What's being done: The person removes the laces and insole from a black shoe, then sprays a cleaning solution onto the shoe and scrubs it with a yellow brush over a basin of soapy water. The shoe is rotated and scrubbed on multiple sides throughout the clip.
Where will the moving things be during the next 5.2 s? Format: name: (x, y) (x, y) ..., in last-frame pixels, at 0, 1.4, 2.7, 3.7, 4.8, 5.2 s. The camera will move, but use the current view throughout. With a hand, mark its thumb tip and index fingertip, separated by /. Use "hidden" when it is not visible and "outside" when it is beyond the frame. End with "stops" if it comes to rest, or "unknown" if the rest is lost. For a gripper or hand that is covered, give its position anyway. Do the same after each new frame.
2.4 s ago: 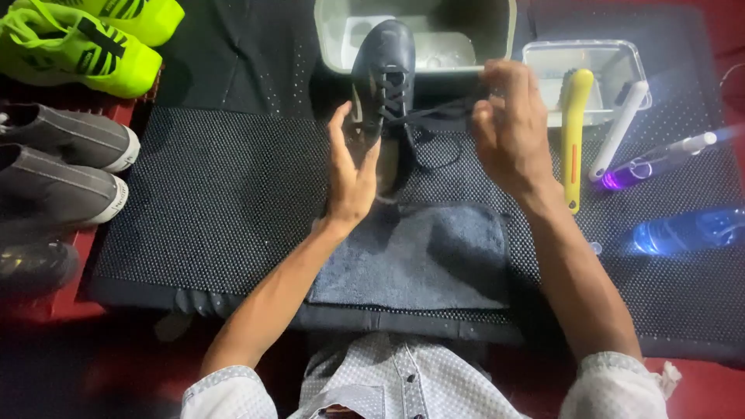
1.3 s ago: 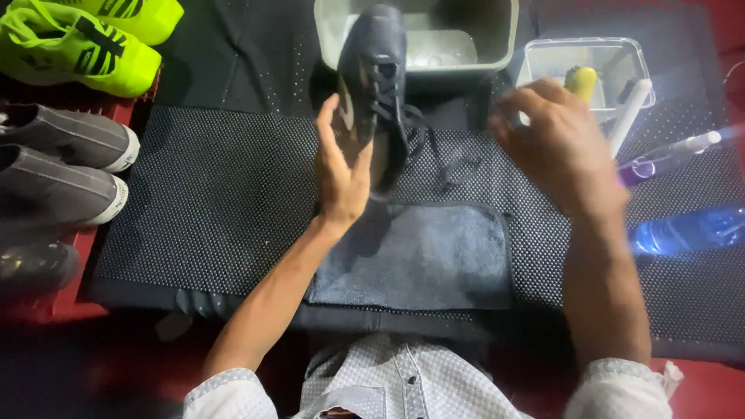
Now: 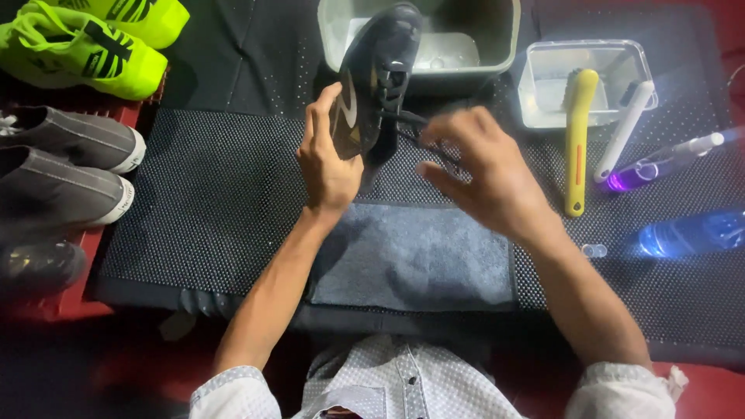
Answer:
black shoe: (377, 81) (380, 93) (409, 105) (382, 86) (360, 81) (364, 81)
black shoelace: (413, 122) (393, 109) (428, 110) (387, 141) (365, 183) (373, 194)
left hand: (345, 128)/(337, 83) (379, 141)/(340, 102) (408, 155)/(372, 114) (366, 116)/(332, 84) (355, 117)/(317, 81) (330, 114)/(316, 85)
right hand: (423, 170)/(420, 136) (410, 151)/(398, 145) (428, 139)/(433, 134) (403, 192)/(395, 187) (407, 246)/(392, 252) (380, 249)/(380, 279)

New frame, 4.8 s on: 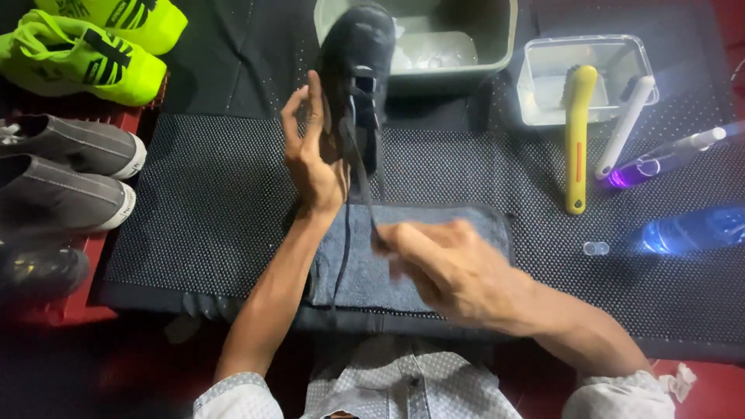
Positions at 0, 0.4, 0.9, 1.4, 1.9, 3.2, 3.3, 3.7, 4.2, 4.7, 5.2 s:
black shoe: (355, 84) (358, 83) (366, 85) (406, 109) (404, 111) (401, 112) (408, 117) (373, 103) (402, 112) (375, 97) (409, 111)
black shoelace: (359, 186) (367, 197) (362, 186) (371, 240) (369, 228) (368, 250) (368, 250) (427, 113) (366, 250) (396, 155) (435, 213)
left hand: (351, 120)/(311, 84) (326, 117)/(311, 88) (342, 124)/(322, 85) (384, 146)/(364, 103) (374, 141)/(361, 99) (381, 148)/(359, 104) (392, 151)/(368, 110) (342, 129)/(322, 93) (376, 143)/(356, 104) (361, 141)/(336, 101) (383, 147)/(367, 111)
right hand: (401, 248)/(387, 255) (375, 252)/(376, 282) (367, 286)/(397, 250) (412, 152)/(406, 136) (450, 109)/(463, 137) (412, 150)/(420, 127) (405, 155)/(417, 142) (590, 74)/(598, 87) (409, 154)/(418, 128) (440, 172)/(450, 166) (424, 135)/(429, 122)

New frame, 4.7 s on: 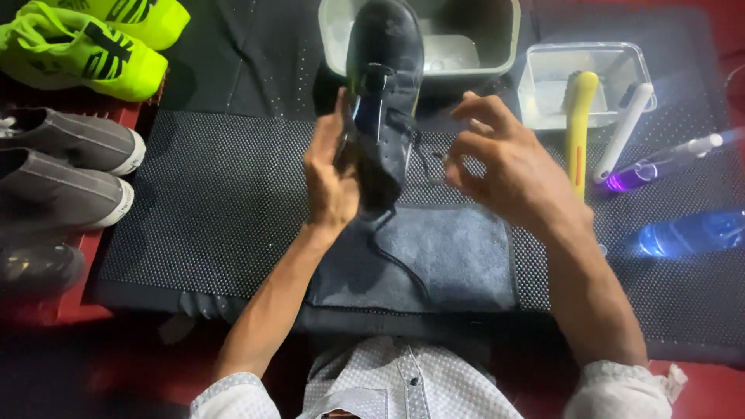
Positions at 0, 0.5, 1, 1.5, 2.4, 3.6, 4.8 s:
black shoe: (383, 99) (416, 113) (412, 120) (420, 119) (411, 117) (423, 120) (414, 112)
black shoelace: (402, 157) (440, 215) (447, 184) (442, 236) (471, 239) (453, 184) (438, 189)
left hand: (367, 142)/(345, 101) (389, 149)/(375, 112) (382, 149)/(373, 100) (408, 160)/(384, 110) (399, 151)/(373, 104) (409, 152)/(388, 104) (373, 126)/(399, 97)
right hand: (445, 174)/(455, 168) (430, 138)/(436, 125) (475, 117)/(482, 136) (415, 143)/(432, 130) (430, 143)/(437, 123) (451, 125)/(457, 124) (433, 161)/(430, 156)

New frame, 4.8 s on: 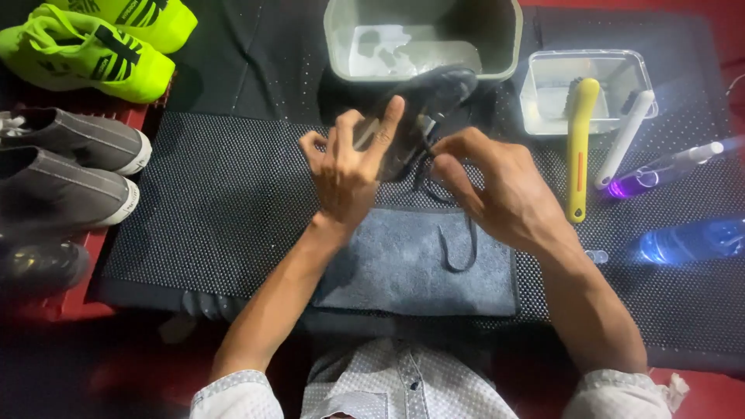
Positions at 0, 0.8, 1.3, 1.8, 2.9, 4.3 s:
black shoe: (417, 116) (384, 100) (375, 96) (380, 101) (403, 101) (427, 130)
black shoelace: (440, 192) (423, 177) (414, 160) (417, 170) (423, 164) (412, 221)
left hand: (377, 130)/(402, 101) (323, 128)/(358, 84) (363, 117)/(341, 82) (369, 127)/(345, 87) (385, 122)/(358, 88) (412, 163)/(395, 108)
right hand: (435, 165)/(433, 160) (444, 158)/(450, 142) (460, 133)/(443, 143) (413, 174)/(437, 150) (440, 253)/(423, 237) (453, 136)/(447, 133)

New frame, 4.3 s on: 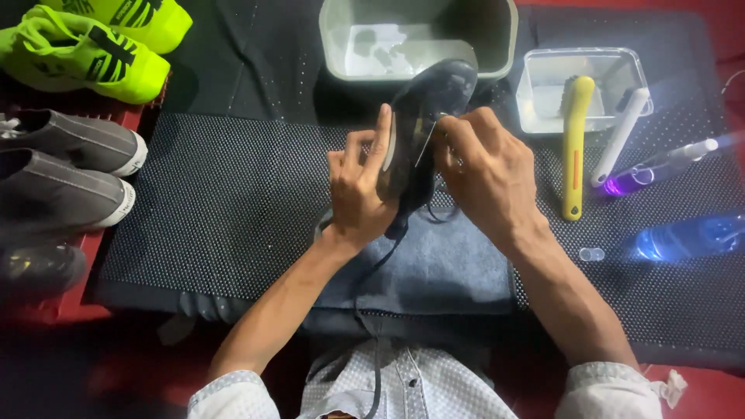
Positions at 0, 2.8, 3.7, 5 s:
black shoe: (421, 130) (396, 126) (387, 122) (397, 123)
black shoelace: (407, 221) (594, 276) (481, 231) (189, 195)
left hand: (407, 164)/(389, 109) (380, 139)/(361, 117) (492, 270)/(496, 266) (382, 151)/(390, 131)
right hand: (447, 136)/(442, 133) outside (526, 207)/(511, 206) (409, 157)/(417, 126)

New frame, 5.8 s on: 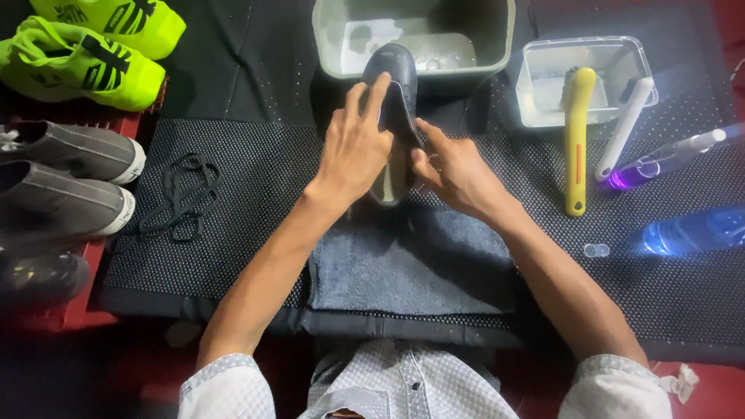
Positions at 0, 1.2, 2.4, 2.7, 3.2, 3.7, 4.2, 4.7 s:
black shoe: (393, 120) (388, 122) (387, 105) (388, 105) (389, 105) (387, 99) (365, 100) (365, 100)
pale insole: (391, 177) (391, 177) (398, 144) (401, 146) (408, 150) (414, 154) (454, 175) (350, 135)
left hand: (380, 132)/(386, 76) (366, 57)/(360, 64) (381, 152)/(354, 109) (390, 166)/(351, 119) (402, 170)/(357, 122) (404, 164)/(356, 110) (383, 152)/(349, 111) (333, 139)/(311, 113)
right hand: (413, 154)/(410, 120) (400, 174)/(407, 119) (431, 149)/(430, 143) (417, 160)/(416, 155) (410, 163)/(421, 152) (420, 147)/(422, 157) (485, 175)/(478, 179) (392, 180)/(396, 170)

